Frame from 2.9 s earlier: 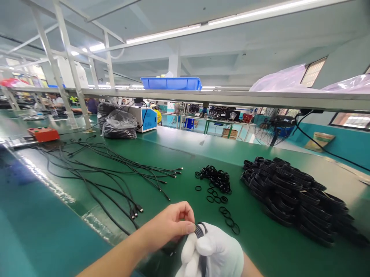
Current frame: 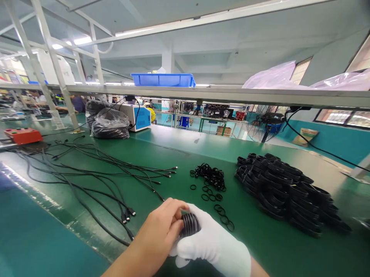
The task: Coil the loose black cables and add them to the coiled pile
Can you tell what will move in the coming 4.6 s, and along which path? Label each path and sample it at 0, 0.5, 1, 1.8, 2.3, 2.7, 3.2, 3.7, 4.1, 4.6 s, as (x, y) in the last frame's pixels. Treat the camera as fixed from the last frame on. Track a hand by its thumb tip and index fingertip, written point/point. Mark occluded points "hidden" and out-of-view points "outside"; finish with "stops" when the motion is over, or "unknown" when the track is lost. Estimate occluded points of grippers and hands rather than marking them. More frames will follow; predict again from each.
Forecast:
black cable: (190, 229) (190, 232) (187, 232) (189, 237) (214, 219) (214, 217) (205, 214) (198, 220) (193, 229) (198, 225)
black elastic band: (193, 187) (193, 187) (193, 187) (193, 187) (193, 187) (194, 187) (195, 218) (184, 233) (194, 232) (190, 227)
left hand: (178, 219)/(191, 216) (182, 220)/(185, 218) (176, 222)/(187, 221) (177, 222)/(189, 220) (191, 188)/(190, 188) (195, 187)/(193, 190) (194, 218)/(190, 226) (175, 230)/(181, 235) (186, 245)/(197, 217) (187, 225)/(187, 232)
right hand: (177, 257)/(169, 224) (180, 240)/(171, 239) (175, 255)/(173, 253) (176, 250)/(174, 249) (206, 212)/(200, 212) (205, 210)/(201, 208) (198, 219)/(202, 216) (194, 230)/(196, 219) (185, 251)/(193, 210) (191, 239)/(185, 218)

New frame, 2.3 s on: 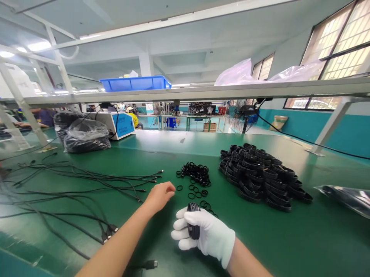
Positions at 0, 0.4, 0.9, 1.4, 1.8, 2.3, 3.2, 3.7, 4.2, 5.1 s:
black cable: (194, 220) (195, 217) (187, 216) (180, 224) (178, 234) (180, 229) (186, 231) (177, 243) (174, 236) (175, 249)
black elastic band: (179, 188) (178, 190) (176, 222) (167, 241) (176, 237) (172, 234) (179, 232) (177, 241) hidden hidden
left hand: (175, 191)/(175, 191) (179, 190)/(178, 193) (174, 224)/(172, 232) (158, 240)/(164, 244) (167, 253)/(179, 221) (169, 232)/(170, 239) (180, 227)/(174, 226) (174, 230)/(185, 218) (180, 225)/(176, 219) (181, 227)/(172, 227)
right hand: (185, 215)/(181, 216) (184, 213)/(183, 211) (180, 223)/(184, 219) (177, 235)/(178, 223) (169, 260)/(179, 214) (173, 246)/(168, 225) (182, 257)/(175, 227) (183, 242)/(159, 244) (165, 243)/(168, 231) (168, 234)/(164, 236)

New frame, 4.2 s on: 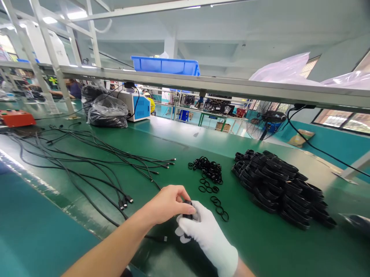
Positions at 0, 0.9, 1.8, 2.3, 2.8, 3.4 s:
black cable: (188, 218) (188, 230) (188, 217) (186, 219) (187, 215) (185, 211)
left hand: (195, 210)/(190, 204) (195, 212)/(185, 210) (190, 213)/(182, 221) (177, 211)/(188, 207) (178, 200)/(187, 201) (182, 202)/(185, 196)
right hand: (180, 222)/(182, 212) (186, 214)/(177, 215) (185, 235)/(180, 212) (181, 245)/(176, 213) (189, 218)/(180, 204) (187, 210)/(177, 206)

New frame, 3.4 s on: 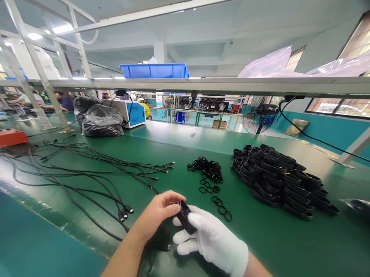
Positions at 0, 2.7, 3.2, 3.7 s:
black cable: (86, 212) (86, 212) (77, 231) (128, 219)
left hand: (182, 207)/(185, 201) (135, 225)/(146, 221) (127, 254)/(132, 254) (195, 233)/(195, 233)
right hand: (188, 216)/(178, 212) (180, 215)/(179, 206) (177, 217)/(178, 209) (176, 233)/(181, 244)

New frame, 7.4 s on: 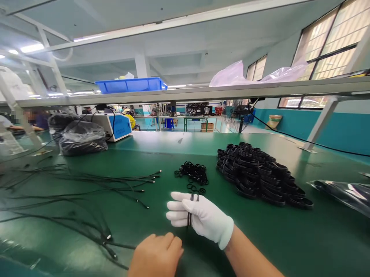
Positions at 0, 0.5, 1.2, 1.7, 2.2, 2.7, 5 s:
black cable: (190, 212) (189, 220) (178, 248) (185, 216) (169, 258) (173, 256) (167, 258)
left hand: (171, 243)/(172, 253) (163, 224)/(167, 233) (170, 230)/(169, 232) (164, 243)/(170, 251) (161, 249)/(159, 242) (161, 237)/(163, 241) (160, 244)/(173, 250)
right hand: (185, 201)/(180, 199) (194, 212)/(186, 211) (172, 256)/(151, 261) (178, 203)/(173, 197) (159, 265)/(149, 267) (167, 252)/(151, 269) outside/(147, 246)

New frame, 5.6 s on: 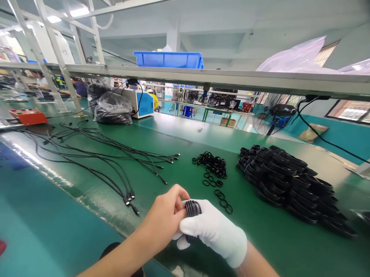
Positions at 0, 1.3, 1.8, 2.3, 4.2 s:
black cable: (193, 219) (198, 207) (194, 210) (200, 205) (187, 215)
black elastic band: (206, 182) (206, 182) (206, 182) (207, 182) (194, 226)
left hand: (186, 207)/(188, 203) (190, 201)/(197, 191) (192, 182)/(195, 183) (207, 187)/(208, 187) (195, 232)/(194, 209)
right hand: (182, 226)/(176, 226) (189, 225)/(191, 223) (189, 216)/(182, 218) (188, 207)/(180, 207) (185, 226)/(185, 191)

